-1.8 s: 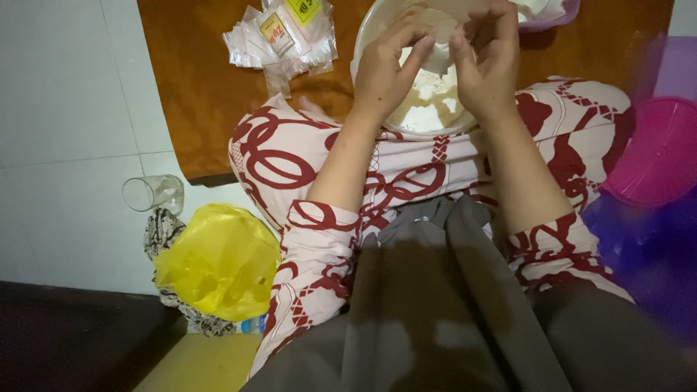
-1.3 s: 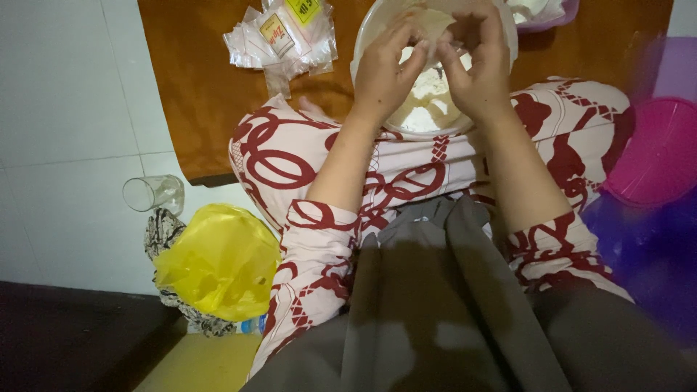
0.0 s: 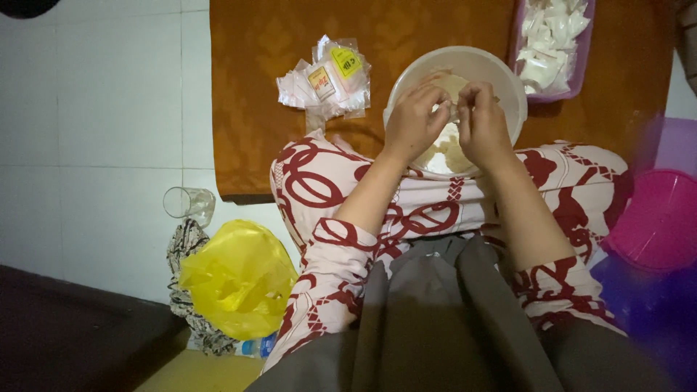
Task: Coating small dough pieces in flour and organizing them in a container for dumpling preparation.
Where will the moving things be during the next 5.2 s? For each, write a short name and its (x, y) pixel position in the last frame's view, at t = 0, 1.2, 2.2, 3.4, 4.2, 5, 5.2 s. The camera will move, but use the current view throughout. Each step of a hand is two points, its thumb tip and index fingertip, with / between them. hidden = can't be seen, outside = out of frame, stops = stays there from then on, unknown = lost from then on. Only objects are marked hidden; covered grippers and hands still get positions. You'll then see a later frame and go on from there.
left hand: (447, 103)/(446, 108) (452, 110)/(450, 108) (457, 120)/(452, 103) (450, 125)/(447, 112) (451, 113)/(451, 113) (452, 102)/(449, 107) (449, 103)/(448, 104)
right hand: (462, 106)/(463, 96) (468, 110)/(470, 102) (467, 105)/(470, 106) (458, 109)/(466, 107) (464, 107)/(465, 109) (457, 108)/(476, 117) (467, 111)/(466, 112)

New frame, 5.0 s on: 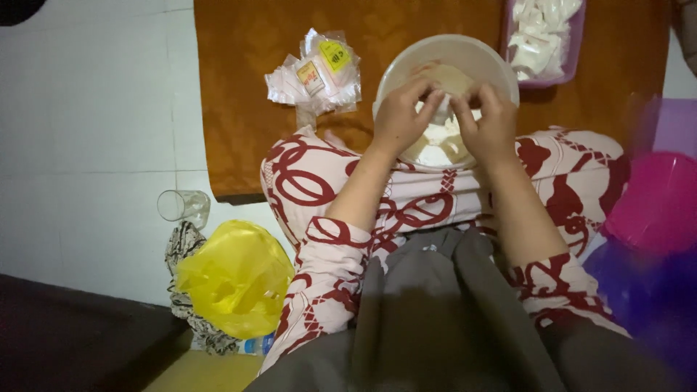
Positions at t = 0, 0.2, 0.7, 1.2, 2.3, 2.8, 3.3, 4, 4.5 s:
small flour-filled plastic bag: (443, 107) (443, 105) (517, 76) hidden hidden hidden hidden hidden hidden
small clear plastic bag: hidden hidden hidden hidden hidden hidden (315, 80) (432, 82) (444, 97)
left hand: (440, 92)/(438, 97) (437, 93)/(437, 94) (436, 98)/(437, 85) (435, 97)/(436, 87) (372, 45)/(373, 49) (330, 87)/(318, 91) (315, 78)/(321, 85) (436, 86)/(434, 76) (430, 110)/(434, 104)
right hand: (446, 97)/(466, 106) (456, 100)/(456, 101) (539, 62)/(537, 64) (564, 60)/(563, 57) (464, 108)/(458, 90) (455, 106)/(449, 91) (454, 106)/(452, 94) (453, 102)/(465, 78) (449, 103)/(448, 90)

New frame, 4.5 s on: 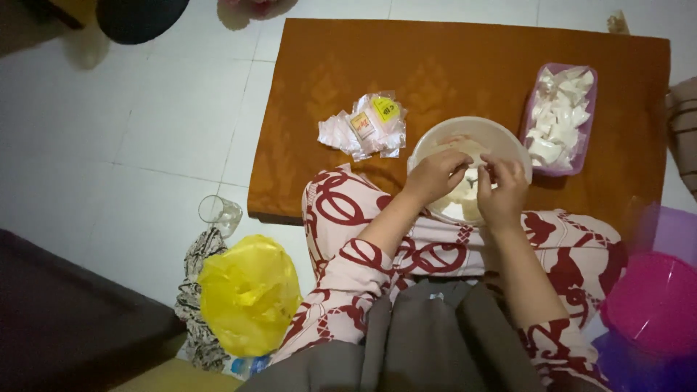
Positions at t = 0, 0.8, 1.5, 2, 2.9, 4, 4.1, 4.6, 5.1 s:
left hand: (464, 171)/(467, 166) (468, 174)/(471, 169) (469, 172)/(468, 171) (470, 178)/(466, 177) (473, 173)/(468, 169) (477, 168)/(475, 154) (476, 168)/(473, 156) stops
right hand: (480, 168)/(481, 157) (479, 172)/(489, 152) (480, 170)/(495, 149) (481, 169)/(491, 153) (468, 177)/(479, 161) (481, 172)/(481, 160) (481, 170)/(482, 159) (485, 173)/(490, 157) (487, 173)/(493, 152)

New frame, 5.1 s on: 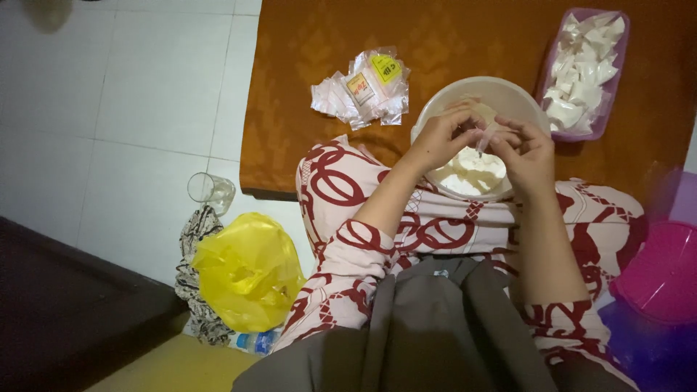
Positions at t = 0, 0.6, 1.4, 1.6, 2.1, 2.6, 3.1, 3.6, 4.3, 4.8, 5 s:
small clear plastic bag: (487, 133) (488, 135) (484, 136) (485, 133) (484, 136) (483, 136) (488, 135) (475, 140) (471, 131) (473, 123) (475, 123)
left hand: (482, 132)/(483, 127) (486, 134)/(486, 127) (476, 136)/(475, 132) (477, 134)/(478, 131) (476, 136)/(479, 129) (477, 136)/(477, 131) (487, 139)/(477, 135) (473, 145)/(461, 142) (456, 138)/(469, 118) (465, 135)/(467, 131) (468, 133)/(465, 134)
right hand: (494, 139)/(501, 116) (492, 142)/(500, 118) (494, 143)/(495, 124) (494, 140)/(493, 125) (488, 147)/(492, 125) (487, 147)/(492, 126) (489, 136)/(498, 121) (483, 145)/(487, 148) (485, 143)/(468, 143) (467, 138)/(472, 141) (472, 135)/(476, 139)

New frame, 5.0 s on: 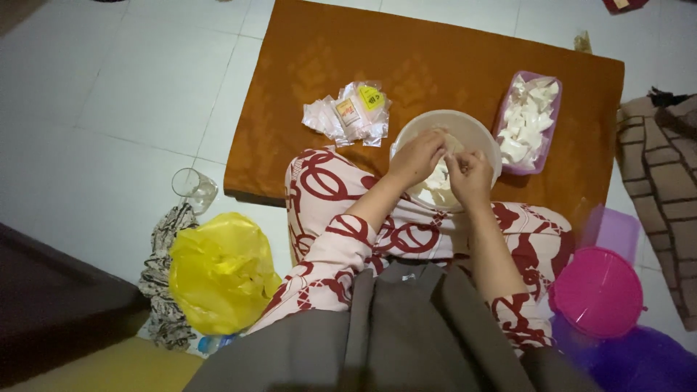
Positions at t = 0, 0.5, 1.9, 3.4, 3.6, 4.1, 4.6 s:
small clear plastic bag: (451, 146) (455, 148) (458, 159) (457, 159) (457, 159) (449, 159) (445, 149)
left hand: (445, 151)/(443, 152) (450, 151)/(452, 144) (454, 181)/(463, 148) (451, 174)/(457, 151) (454, 172)/(454, 155) (457, 169)/(453, 150) (457, 157)/(447, 141)
right hand: (448, 158)/(450, 162) (460, 158)/(457, 161) (461, 163)/(453, 175) (464, 158)/(455, 173) (463, 158)/(454, 172) (511, 158)/(482, 156) (511, 148)/(515, 141)

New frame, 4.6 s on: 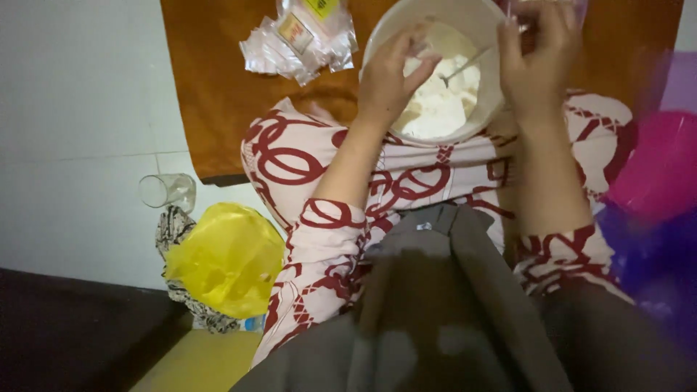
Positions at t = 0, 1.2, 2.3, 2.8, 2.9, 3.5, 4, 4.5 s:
small clear plastic bag: (418, 52) (423, 53) (426, 54) (432, 61) (431, 61) (428, 65) (435, 65) (428, 68)
metal spoon: (464, 66) (445, 72) (479, 40) (490, 40) (491, 40) (504, 39) (485, 43) (451, 64)
left hand: (436, 60)/(418, 40) (442, 64)/(426, 45) (441, 64)/(426, 36) (440, 73)/(430, 48) (440, 73)/(430, 47) (439, 77)/(428, 48) (439, 80)/(431, 50) (443, 74)/(431, 51)
right hand: (509, 25)/(514, 14) (454, 56)/(450, 49) (542, 13)/(532, 12) unknown

